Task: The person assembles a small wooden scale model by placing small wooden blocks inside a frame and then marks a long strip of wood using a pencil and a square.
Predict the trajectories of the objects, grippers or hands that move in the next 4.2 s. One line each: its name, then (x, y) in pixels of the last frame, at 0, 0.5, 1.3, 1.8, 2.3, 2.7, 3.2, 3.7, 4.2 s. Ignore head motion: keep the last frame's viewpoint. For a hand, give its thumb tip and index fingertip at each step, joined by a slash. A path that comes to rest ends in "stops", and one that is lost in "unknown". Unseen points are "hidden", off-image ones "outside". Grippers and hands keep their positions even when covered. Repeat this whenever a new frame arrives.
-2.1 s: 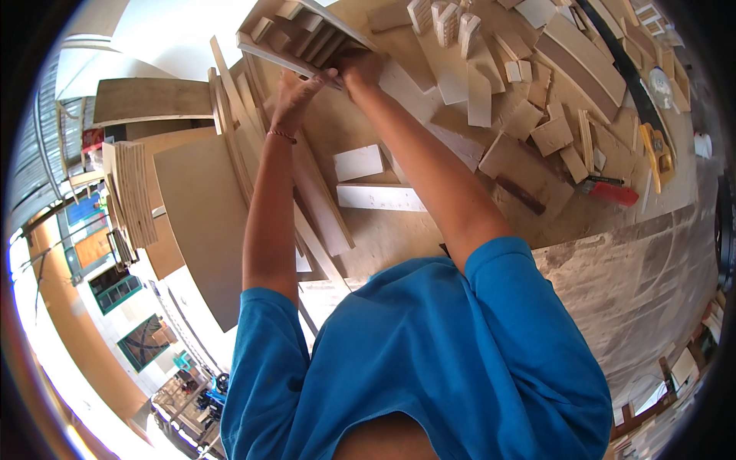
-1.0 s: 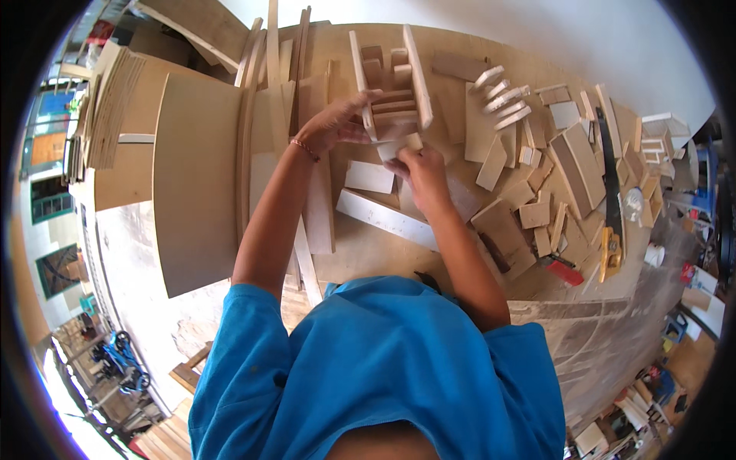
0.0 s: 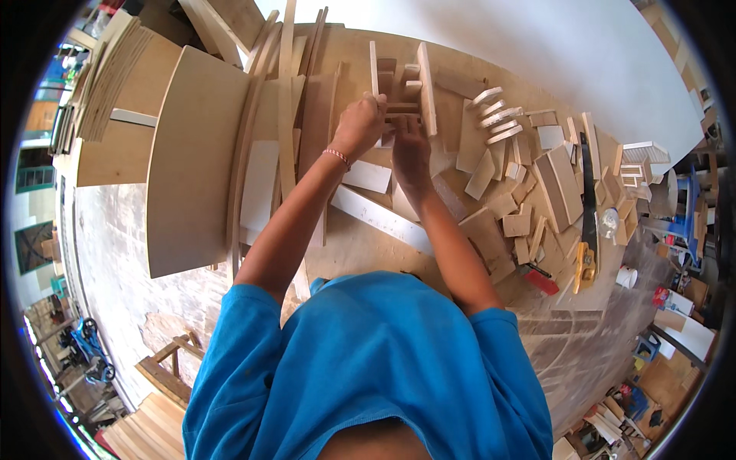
left hand: (384, 95)/(373, 113) (385, 95)/(374, 114) (382, 96)/(375, 115) (383, 100)/(379, 113) (385, 103)/(382, 113) (389, 94)/(376, 114) (390, 111)/(389, 106) (391, 107)/(389, 108) (385, 105)/(384, 109)
right hand: (398, 135)/(396, 123) (394, 134)/(392, 123) (397, 142)/(391, 126) (404, 150)/(394, 138) (399, 165)/(392, 153) (409, 144)/(408, 147) (408, 132)/(406, 132) (406, 131)/(412, 136) (398, 136)/(405, 139)

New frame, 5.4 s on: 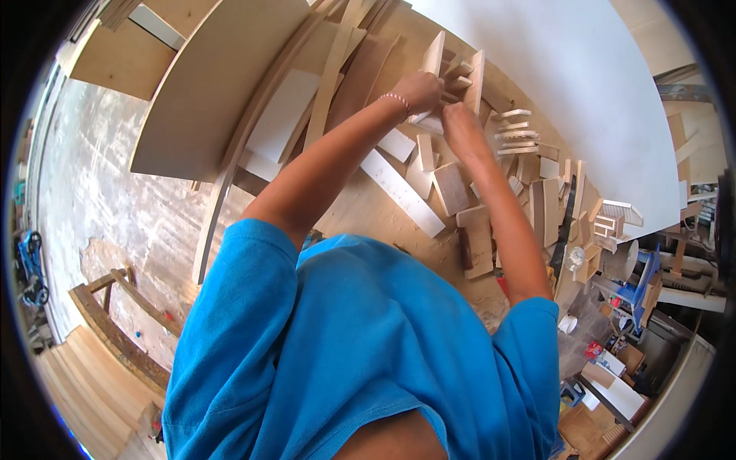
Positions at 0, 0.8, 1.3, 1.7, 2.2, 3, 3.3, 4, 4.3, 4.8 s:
small narrow wooden block: (425, 152) (425, 152) (425, 152) (425, 152) (421, 150) (452, 87) (446, 93) hidden hidden hidden
left hand: (439, 89)/(431, 92) (440, 84)/(430, 96) (435, 88)/(426, 90) (432, 86)/(417, 99) (432, 84)/(413, 88) (423, 89)/(409, 78) (422, 90)/(409, 80) (428, 85)/(417, 84) stops
right hand: (446, 115)/(447, 119) (437, 121)/(436, 119) (429, 123)/(430, 126) (424, 157)/(430, 156) (425, 162)/(431, 158) (466, 98)/(465, 98) (460, 100)/(461, 104) (439, 101)/(436, 104) (432, 103)/(428, 105) (430, 104)/(428, 107)

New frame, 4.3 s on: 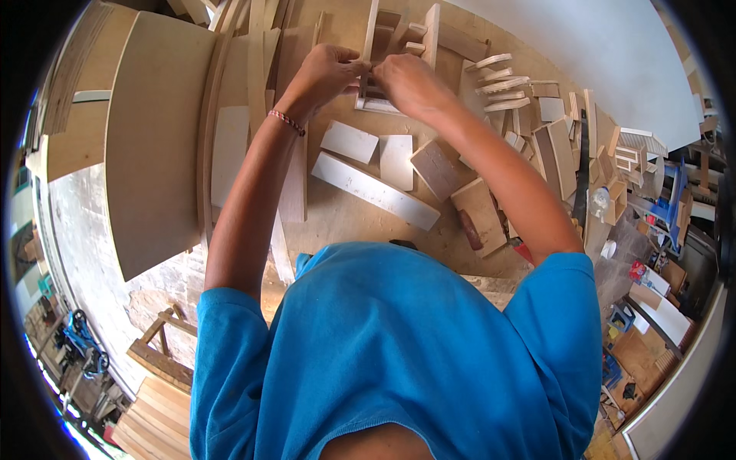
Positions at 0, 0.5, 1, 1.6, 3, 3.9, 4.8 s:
wooden house-shaped model frame: (397, 52) (396, 52) (395, 50) (398, 54) (388, 38) (377, 26) (376, 25)
left hand: (366, 63)/(359, 63) (369, 64)/(364, 66) (369, 64)/(366, 69) (367, 68)/(363, 76) (373, 94)/(342, 46) (381, 95)/(364, 38) (381, 92)/(368, 42)
right hand: (383, 80)/(379, 83) (382, 81)/(381, 85) (396, 75)/(398, 79) (384, 129)/(384, 101) (412, 88)/(423, 64) (391, 63)/(388, 60) (389, 61)/(385, 60)

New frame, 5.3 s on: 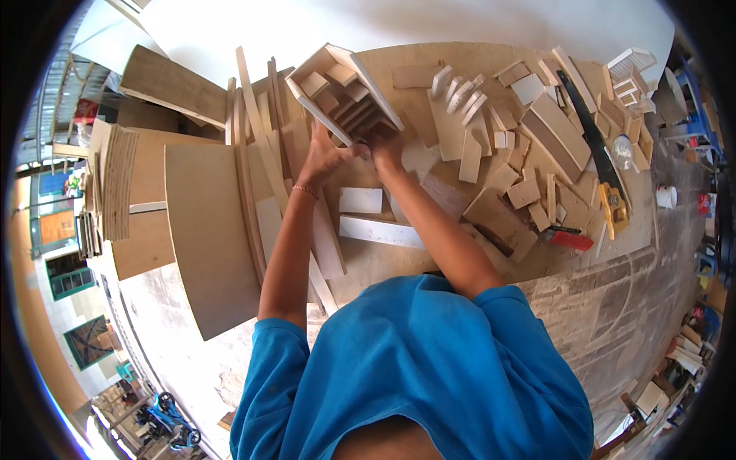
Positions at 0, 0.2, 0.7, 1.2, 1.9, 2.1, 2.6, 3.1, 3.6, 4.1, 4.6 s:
wooden house-shaped model frame: (344, 95) (344, 96) (341, 95) (344, 94) (346, 95) (345, 96) (356, 113) (360, 106) (353, 110) stops
left hand: (364, 148)/(342, 113) (364, 152)/(341, 112) (359, 147)/(341, 114) (362, 148)/(345, 113) (364, 148)/(341, 106) (362, 153)/(343, 110) (365, 174)/(347, 123) (354, 157)/(320, 115) (353, 158)/(318, 125) (351, 174)/(332, 160) (422, 194)/(411, 183)
right hand: (361, 129)/(363, 121) (360, 129)/(362, 122) (357, 126)/(362, 118) (358, 116)/(365, 113) (362, 112)/(371, 111) (365, 128)/(364, 130) (397, 168)/(400, 162) (386, 145)/(397, 133) (384, 145)/(390, 122) (411, 159)/(422, 150) (465, 182)/(477, 185)

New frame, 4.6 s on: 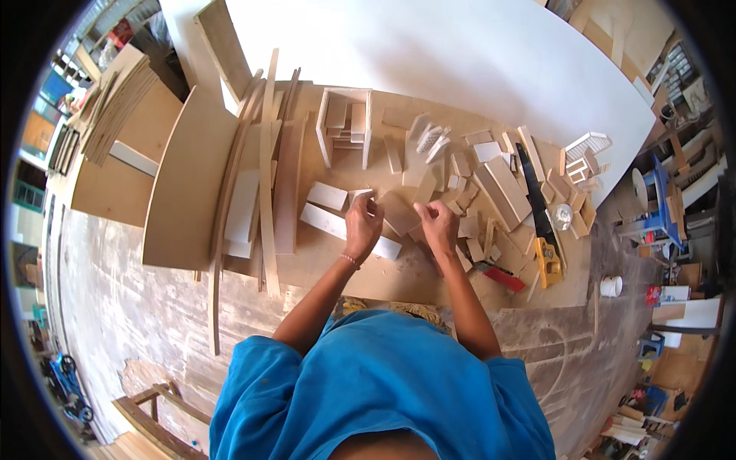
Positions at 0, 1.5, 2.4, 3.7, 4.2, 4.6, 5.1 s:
wooden house-shaped model frame: (345, 127) (347, 125) (360, 206) (378, 276) (378, 276) (377, 276) (385, 275)
red utility knife: (500, 276) (500, 276) (500, 276) (446, 300) (459, 292) (457, 299) (445, 288)
thick brown rectangular wooden block: (398, 213) (398, 213) (401, 169) (405, 173) stops
left hand: (379, 205)/(373, 194) (332, 144)/(313, 132) (343, 170)/(346, 167) (308, 238)/(307, 228) (338, 311)/(337, 289) (338, 315)/(340, 290) (379, 310)/(369, 263)
right hand: (417, 204)/(427, 211) (423, 237)/(441, 210) (397, 190)/(412, 175) (437, 300)/(435, 291) (450, 272)/(446, 267) (449, 274)/(444, 267) (440, 292)/(442, 280)

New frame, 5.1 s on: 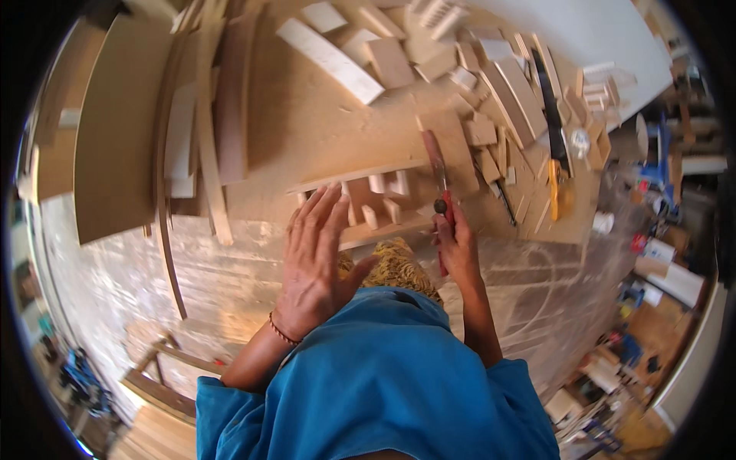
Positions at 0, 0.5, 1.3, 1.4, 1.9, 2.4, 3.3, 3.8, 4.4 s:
wooden house-shaped model frame: (366, 205) (388, 198) (385, 198) (385, 198) (386, 198) (390, 200) (383, 201) (382, 203) (387, 192)
red utility knife: (444, 213) (423, 208) (414, 200) (416, 200) (423, 194) (419, 203) (425, 195) (427, 219) (430, 198)
left hand: (361, 254)/(341, 190) (385, 241)/(395, 157) unknown
right hand: (438, 218)/(440, 202) (412, 232)/(416, 218) (407, 235)/(409, 203) (409, 235)/(410, 202) (417, 220)/(422, 215) (409, 230)/(415, 221) (424, 224)/(427, 216) (424, 242)/(430, 236) (415, 220)/(421, 200)

